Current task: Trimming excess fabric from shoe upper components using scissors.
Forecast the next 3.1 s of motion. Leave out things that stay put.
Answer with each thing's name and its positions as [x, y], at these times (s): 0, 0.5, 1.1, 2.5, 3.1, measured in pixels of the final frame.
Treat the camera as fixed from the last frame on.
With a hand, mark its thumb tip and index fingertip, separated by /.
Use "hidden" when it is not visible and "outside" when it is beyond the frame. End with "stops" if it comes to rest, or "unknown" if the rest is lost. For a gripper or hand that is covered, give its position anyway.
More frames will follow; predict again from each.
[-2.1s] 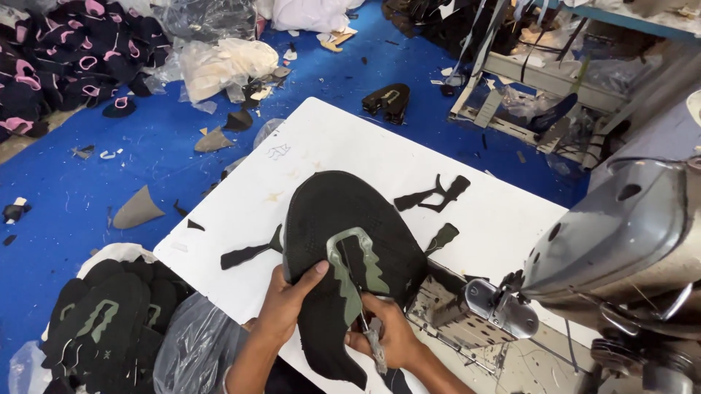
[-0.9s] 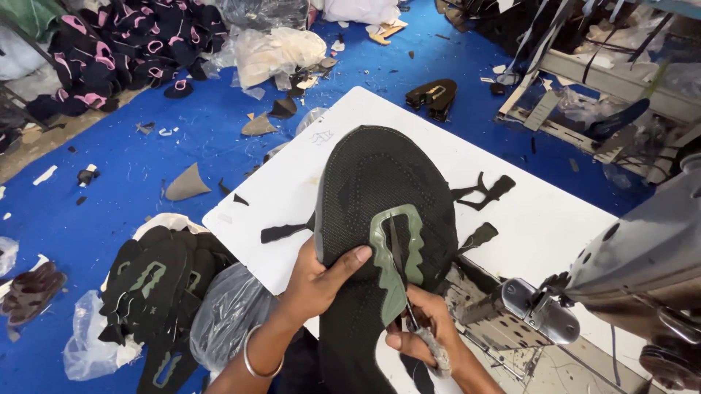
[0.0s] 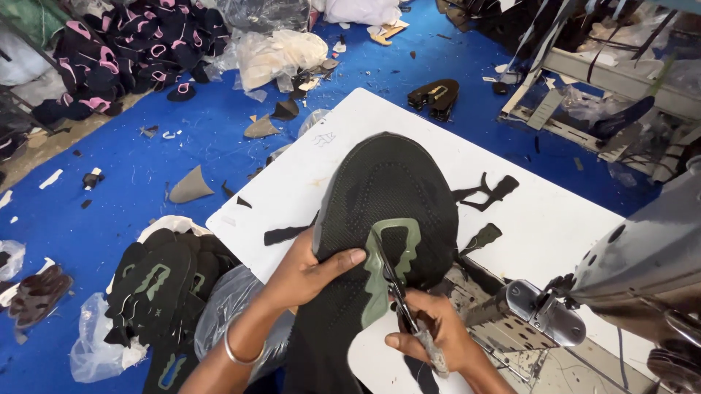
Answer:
metal scissors with wrapped handles: [406, 312] [406, 307] [400, 308] [403, 311] [421, 324]
left hand: [359, 255]/[361, 239] [367, 254]/[370, 242] [358, 247]/[360, 233] [367, 251]/[364, 236] [377, 260]/[380, 256]
right hand: [388, 339]/[388, 311] [390, 342]/[393, 320] [386, 345]/[398, 327] [387, 341]/[385, 303] [406, 334]/[394, 288]

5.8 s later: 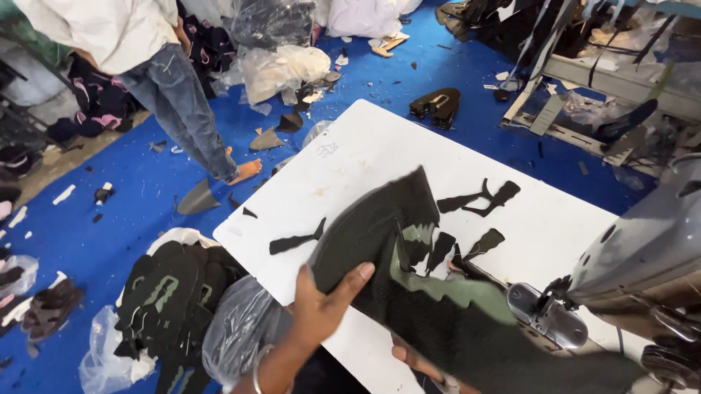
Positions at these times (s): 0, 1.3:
metal scissors with wrapped handles: [433, 367] [427, 349]
left hand: [373, 273]/[372, 263] [355, 262]/[349, 221]
right hand: [396, 393]/[401, 371] [390, 359]/[397, 345]

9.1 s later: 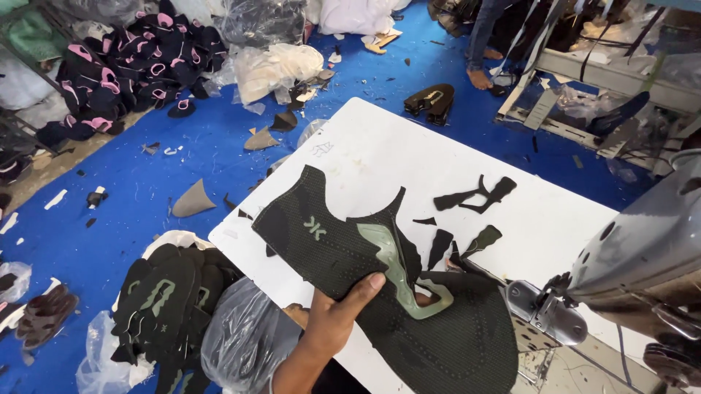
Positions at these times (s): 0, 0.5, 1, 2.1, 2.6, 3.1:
black shoe upper with green trim: [389, 285] [396, 293] [395, 302] [332, 282] [329, 282] [326, 287]
metal scissors with wrapped handles: hidden hidden [399, 293] [405, 296] [401, 305] [396, 307]
left hand: [376, 281]/[376, 272] [378, 285]/[378, 276] [364, 297]/[365, 278] [340, 257]/[337, 201] [335, 258]/[335, 206] [333, 267]/[333, 215]

